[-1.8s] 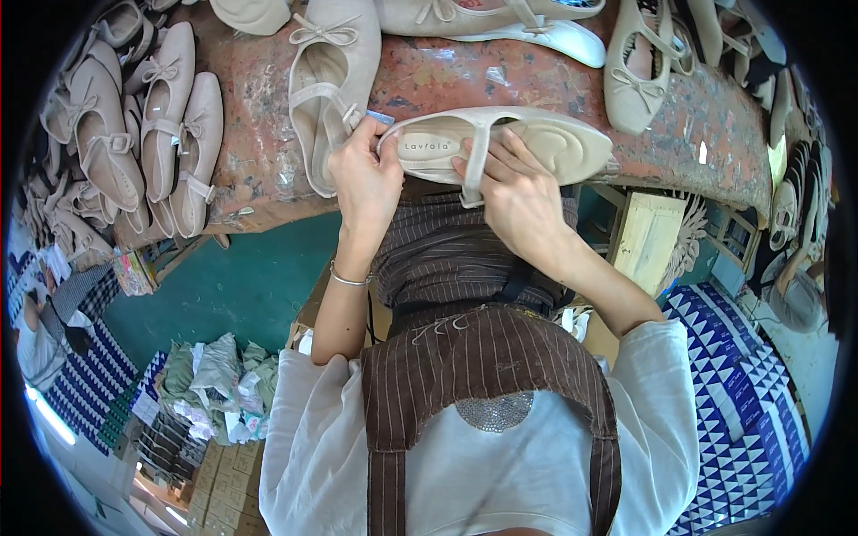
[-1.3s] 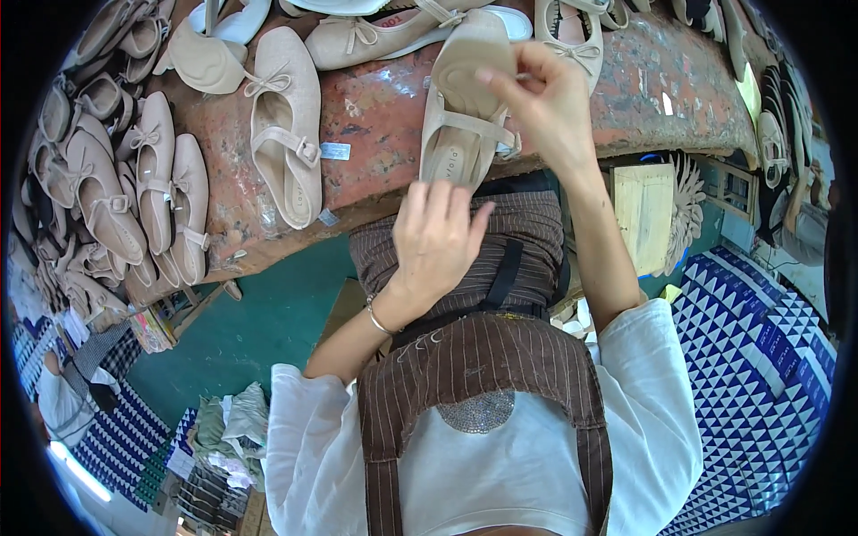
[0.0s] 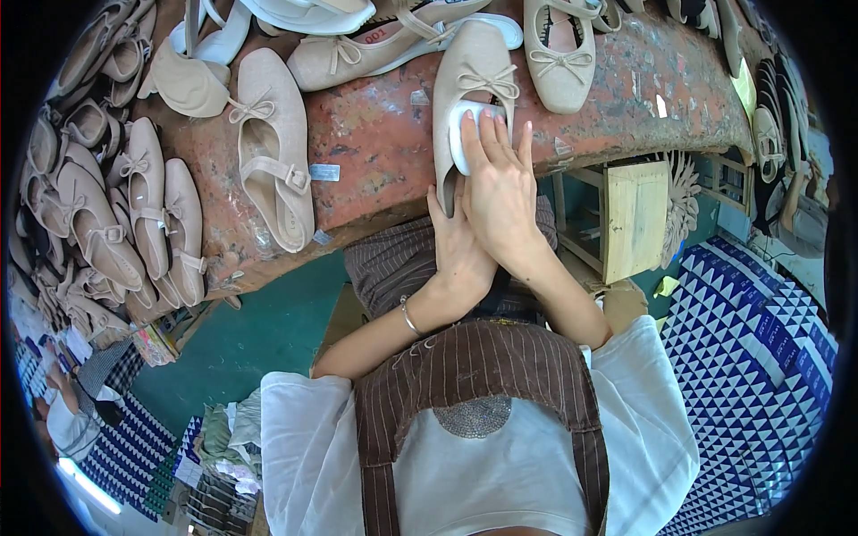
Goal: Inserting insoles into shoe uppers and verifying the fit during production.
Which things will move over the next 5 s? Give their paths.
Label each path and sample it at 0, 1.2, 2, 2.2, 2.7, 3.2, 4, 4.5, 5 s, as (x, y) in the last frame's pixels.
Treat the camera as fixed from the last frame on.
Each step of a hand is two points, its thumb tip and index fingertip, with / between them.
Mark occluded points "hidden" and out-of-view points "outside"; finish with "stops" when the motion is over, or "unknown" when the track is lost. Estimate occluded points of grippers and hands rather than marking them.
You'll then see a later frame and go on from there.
beige ballet shoe with strap: (473, 114) (474, 109) (470, 124) (434, 154) hidden hidden hidden hidden hidden
beige insole with white underside: (465, 134) hidden (468, 145) (435, 172) hidden hidden hidden hidden hidden
beige ballet shoe with strap: (275, 147) (275, 147) (331, 142) (325, 148) (47, 336) hidden hidden hidden hidden
beige ballet shoe with strap: hidden hidden outside outside (504, 23) outside (371, 143) (365, 148) (365, 157)
beige insole with white underside: hidden hidden outside outside outside outside (498, 128) (394, 144) (386, 156)
left hand: (502, 222)/(497, 178) (484, 210)/(480, 175) (445, 165)/(406, 144) (391, 189)/(382, 177) unknown
right hand: (471, 166)/(474, 116) (462, 100)/(465, 102) outside (561, 1)/outside outside unknown

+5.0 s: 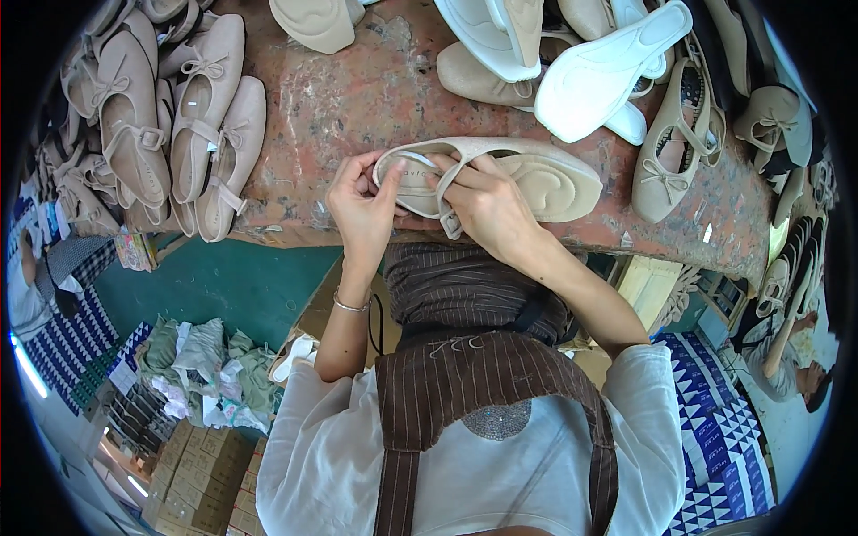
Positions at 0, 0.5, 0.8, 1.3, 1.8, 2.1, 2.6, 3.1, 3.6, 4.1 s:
beige ballet shoe with strap: (469, 177) (478, 173) (508, 173) (569, 179) (562, 167) (563, 169) (574, 167) (567, 156) (465, 187) (261, 139)
beige insole with white underside: (489, 185) (492, 174) (519, 175) (549, 236) (548, 175) (551, 166) (521, 174) (485, 185) (444, 198) (263, 182)
beige insole with white underside: (610, 72) (610, 72) (610, 72) (610, 72) (610, 72) (610, 72) (610, 72) (610, 72) (616, 52) (693, 176)
left hand: (400, 165)/(389, 158) (386, 150)/(386, 154) (426, 191)/(422, 202) (532, 271)/(560, 228) (530, 258)/(549, 226) (538, 266)/(550, 228) (542, 262)/(556, 231) (537, 256)/(550, 228) (427, 292)/(428, 275) (674, 23)/outside
right hand: (455, 200)/(433, 179) (478, 207)/(469, 178) (549, 175)/(547, 154) (548, 264)/(561, 252) (560, 189)/(571, 142) (551, 194)/(570, 160) (558, 185)/(576, 157) (553, 157)/(557, 148) (608, 52)/(624, 76) (678, 168)/(676, 119)

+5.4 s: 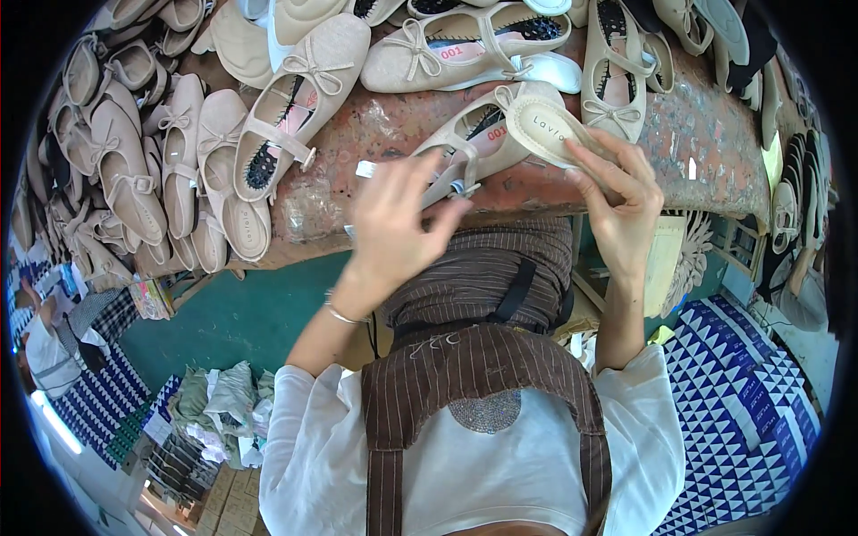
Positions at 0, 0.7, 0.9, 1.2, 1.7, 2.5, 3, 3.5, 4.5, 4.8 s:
beige insole with white underside: (563, 141) (486, 147) (471, 154) (458, 164) (452, 171) (472, 147) (513, 191) (501, 132) (495, 140) hidden
beige ballet shoe with strap: (472, 141) (430, 163) (428, 169) (435, 170) (438, 174) (467, 149) (514, 142) (517, 138) (508, 137) (80, 157)
left hand: (448, 197)/(439, 162) (386, 191)/(341, 167) (399, 207)/(351, 162) (402, 210)/(351, 165) (380, 180)/(357, 166) (396, 189)/(394, 200) (519, 256)/(525, 206) (506, 248)/(513, 220) (513, 226)/(512, 204) (112, 233)/(93, 215)
right hand: (579, 177)/(573, 140) (476, 168)/(461, 158) (457, 173)/(444, 162) (445, 186)/(431, 176) (426, 187)/(407, 182) (511, 143)/(498, 128) (521, 216)/(525, 165) (512, 158)/(513, 127) (587, 136)/(575, 108) (534, 75)/(520, 70)

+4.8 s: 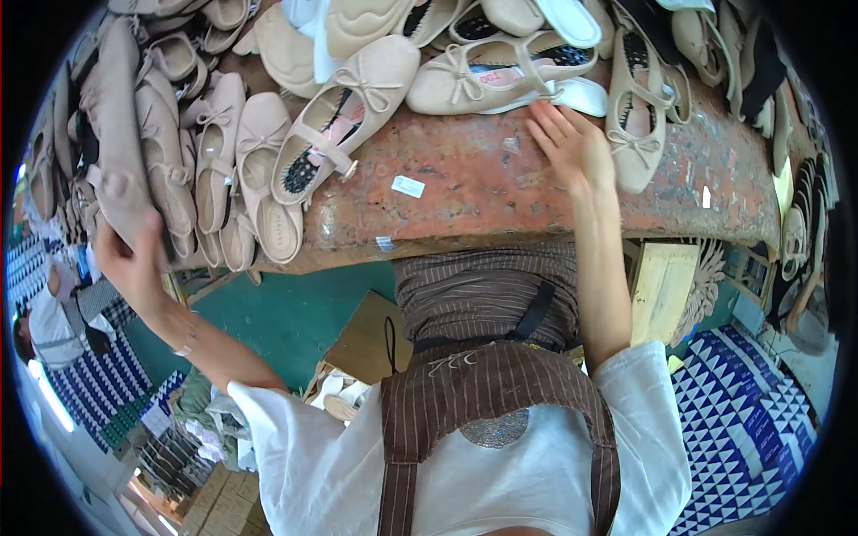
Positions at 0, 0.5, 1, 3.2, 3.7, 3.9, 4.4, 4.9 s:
beige ballet shoe with strap: (121, 134) (143, 144) stops
beige ballet shoe with strap: (499, 72) (499, 72) (548, 123) (508, 182) (529, 150) (526, 143) (528, 138) (499, 136)
beige insole with white underside: (563, 96) (621, 125) (633, 245) (526, 181) (522, 198) (511, 143) (524, 137) (482, 173)
left hand: (147, 214)/(128, 193) (435, 176)/(431, 149) (514, 157)/(504, 140) (431, 181)/(430, 179) (534, 251)/(536, 204) (524, 237)/(526, 197) (535, 246)/(537, 206) (491, 229)/(501, 195)
right hand: (563, 107)/(550, 101) (653, 114)/(635, 112) (659, 215)/(646, 176) (525, 203)/(512, 189) (531, 220)/(532, 190) (528, 153)/(519, 120) (521, 178)/(529, 133) (496, 145)/(494, 142)

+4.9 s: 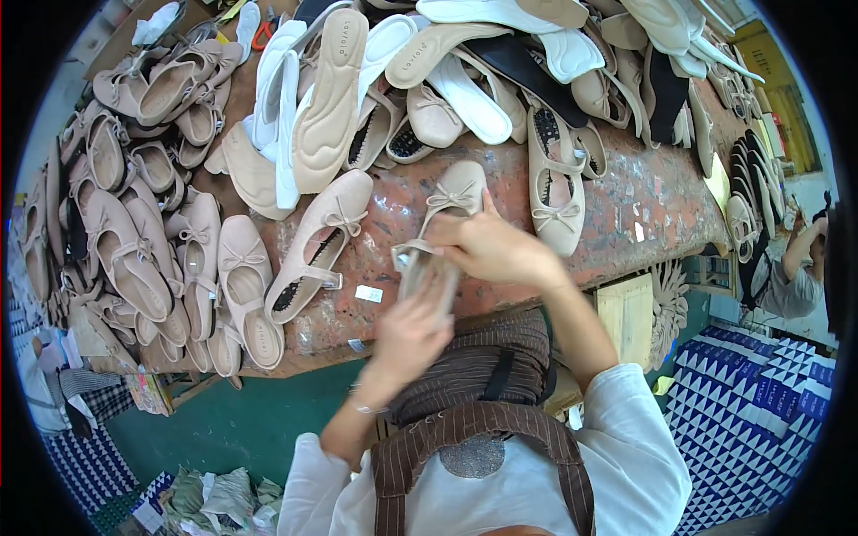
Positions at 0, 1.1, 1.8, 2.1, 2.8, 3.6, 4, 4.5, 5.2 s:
beige ballet shoe with strap: (319, 245) (438, 287) (431, 286) (427, 286) (430, 288) (444, 248) (441, 233) (444, 238) (434, 253)
beige insole with white underside: hidden (576, 305) (458, 279) (445, 282) (446, 283) (448, 252) (431, 234) (444, 236) (435, 244)
left hand: (447, 320)/(450, 290) (392, 279)/(405, 262) (405, 312)/(352, 281) (406, 318)/(355, 286) (370, 294)/(364, 289) (459, 322)/(447, 325) (479, 328)/(474, 301) (477, 335)/(476, 305) (464, 319)/(456, 304)
right hand: (440, 249)/(438, 244) (602, 267)/(581, 273) (451, 304)/(435, 295) (439, 307)/(423, 304) (422, 314)/(392, 308) (459, 251)/(459, 217) (445, 234)/(442, 219) (449, 278)/(443, 249) (438, 189)/(431, 181)

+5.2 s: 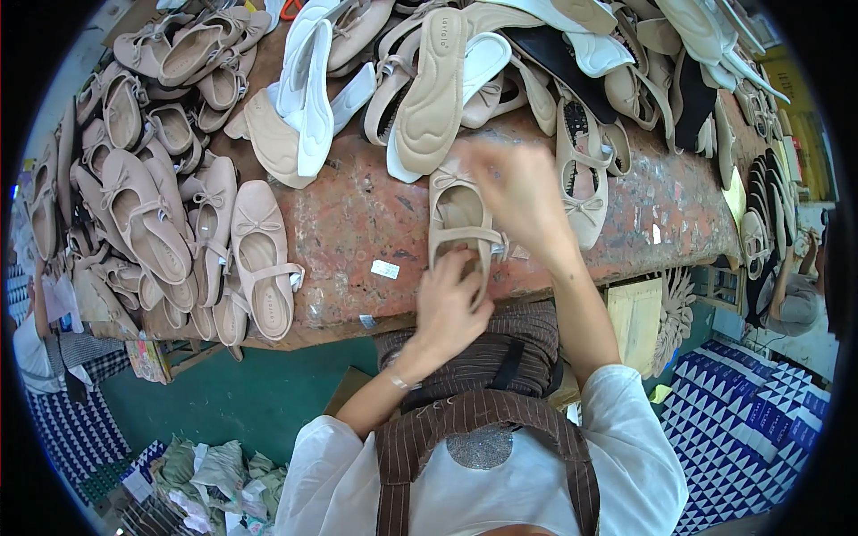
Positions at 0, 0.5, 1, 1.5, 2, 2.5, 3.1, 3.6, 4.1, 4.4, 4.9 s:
beige ballet shoe with strap: (460, 230) (61, 149) hidden hidden hidden hidden hidden hidden hidden hidden hidden
beige insole with white underside: (432, 91) (437, 92) (452, 117) (608, 175) (596, 298) (507, 246) (431, 269) (428, 270) (425, 254) (454, 258) (450, 233)
white insole: (476, 67) (476, 67) (477, 159) (507, 180) (530, 197) stops
beige ballet shoe with strap: (393, 87) (393, 87) (393, 87) (393, 87) (416, 82) (435, 271) (424, 267) (423, 266) (432, 251) (457, 237) (464, 223)
left hand: (483, 299)/(477, 284) (53, 214)/(36, 204) (451, 168)/(446, 161) (479, 130)/(490, 120) (381, 100)/(388, 63) (379, 255)/(384, 242) (390, 276)/(358, 254) (373, 261)/(366, 253) (379, 272)/(378, 280) (493, 321)/(481, 309) (489, 321)/(483, 290)
right hand: (472, 165)/(465, 156) (429, 94)/(461, 70) (446, 93)/(466, 89) (603, 185)/(616, 160) (568, 264)/(558, 236) (530, 263)/(519, 230) (427, 281)/(418, 270) (420, 291)/(396, 275) (474, 246)/(463, 225) (486, 247)/(482, 233) (470, 236)/(450, 205)

